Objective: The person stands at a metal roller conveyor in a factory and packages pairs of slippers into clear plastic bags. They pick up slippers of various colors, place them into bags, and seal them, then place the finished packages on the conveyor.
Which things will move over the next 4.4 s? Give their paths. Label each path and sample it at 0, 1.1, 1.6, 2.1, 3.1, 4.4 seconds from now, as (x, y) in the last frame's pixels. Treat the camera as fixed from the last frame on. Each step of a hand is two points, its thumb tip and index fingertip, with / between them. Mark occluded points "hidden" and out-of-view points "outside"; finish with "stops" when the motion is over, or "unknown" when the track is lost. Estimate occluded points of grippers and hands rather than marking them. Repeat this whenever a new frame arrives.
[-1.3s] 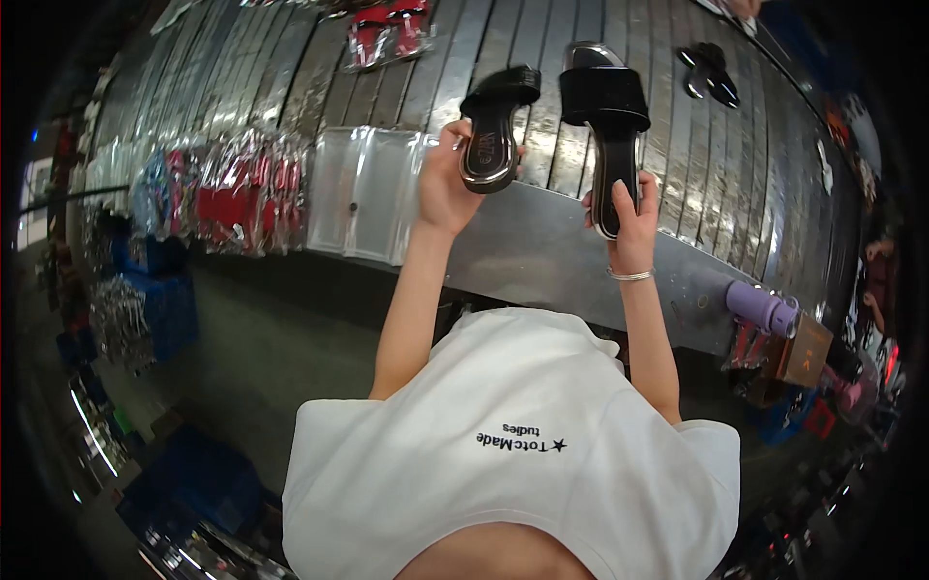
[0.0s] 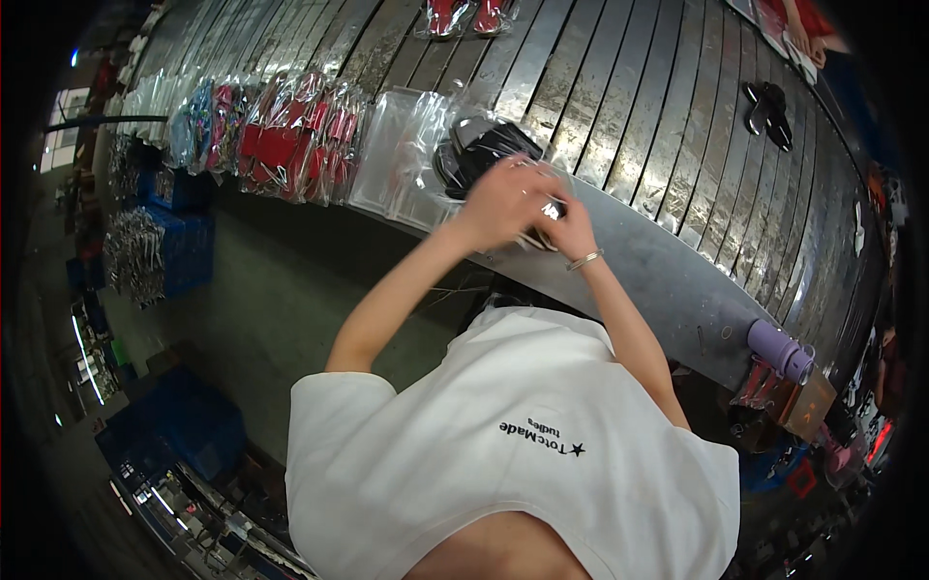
black slide slipper: (486, 177) (723, 161) (604, 206) (617, 185) (621, 227) (694, 305)
black slide slipper: (508, 152) (778, 201) (653, 229) (662, 209) (660, 258) (723, 329)
clear plastic bag: (472, 159) (757, 204) (627, 232) (632, 218) (635, 249) (708, 321)
pair of black slide slippers: (766, 115) (766, 115) (766, 115) (766, 115) (766, 115) (683, 223)
left hand: (540, 205)/(549, 192) (640, 281)/(655, 254) (601, 267)/(606, 250) (564, 246)/(570, 254) (588, 244)/(586, 237) (690, 223)/(688, 197)
right hand: (535, 201)/(531, 198) (746, 226)/(740, 220) (622, 255)/(654, 247) (569, 264)/(583, 255) (660, 293)/(659, 298) (670, 237)/(689, 226)

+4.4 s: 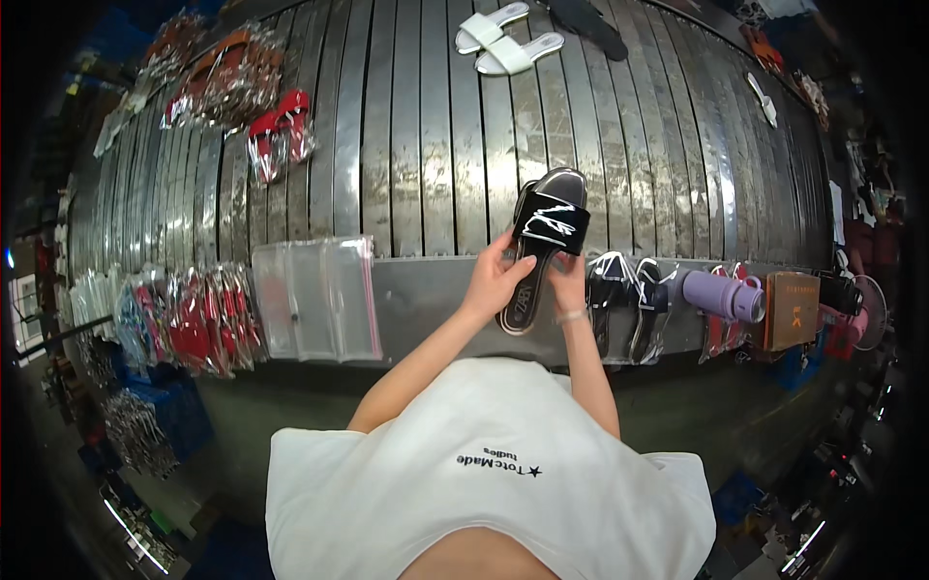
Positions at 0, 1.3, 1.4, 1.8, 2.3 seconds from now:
pair of black slide slippers: (541, 246) (357, 336) (346, 326) (397, 228) (464, 278)
clear plastic bag: (315, 299) (321, 312) (333, 319) (418, 208) (474, 272)
left hand: (530, 259)/(523, 229) (325, 315)/(327, 305) (364, 325)/(368, 312) (447, 331)/(437, 288) (476, 325)/(464, 305)
right hand: (539, 263)/(559, 237) (391, 337)/(399, 309) (387, 328)/(389, 298) (422, 255)/(433, 236) (491, 303)/(518, 266)

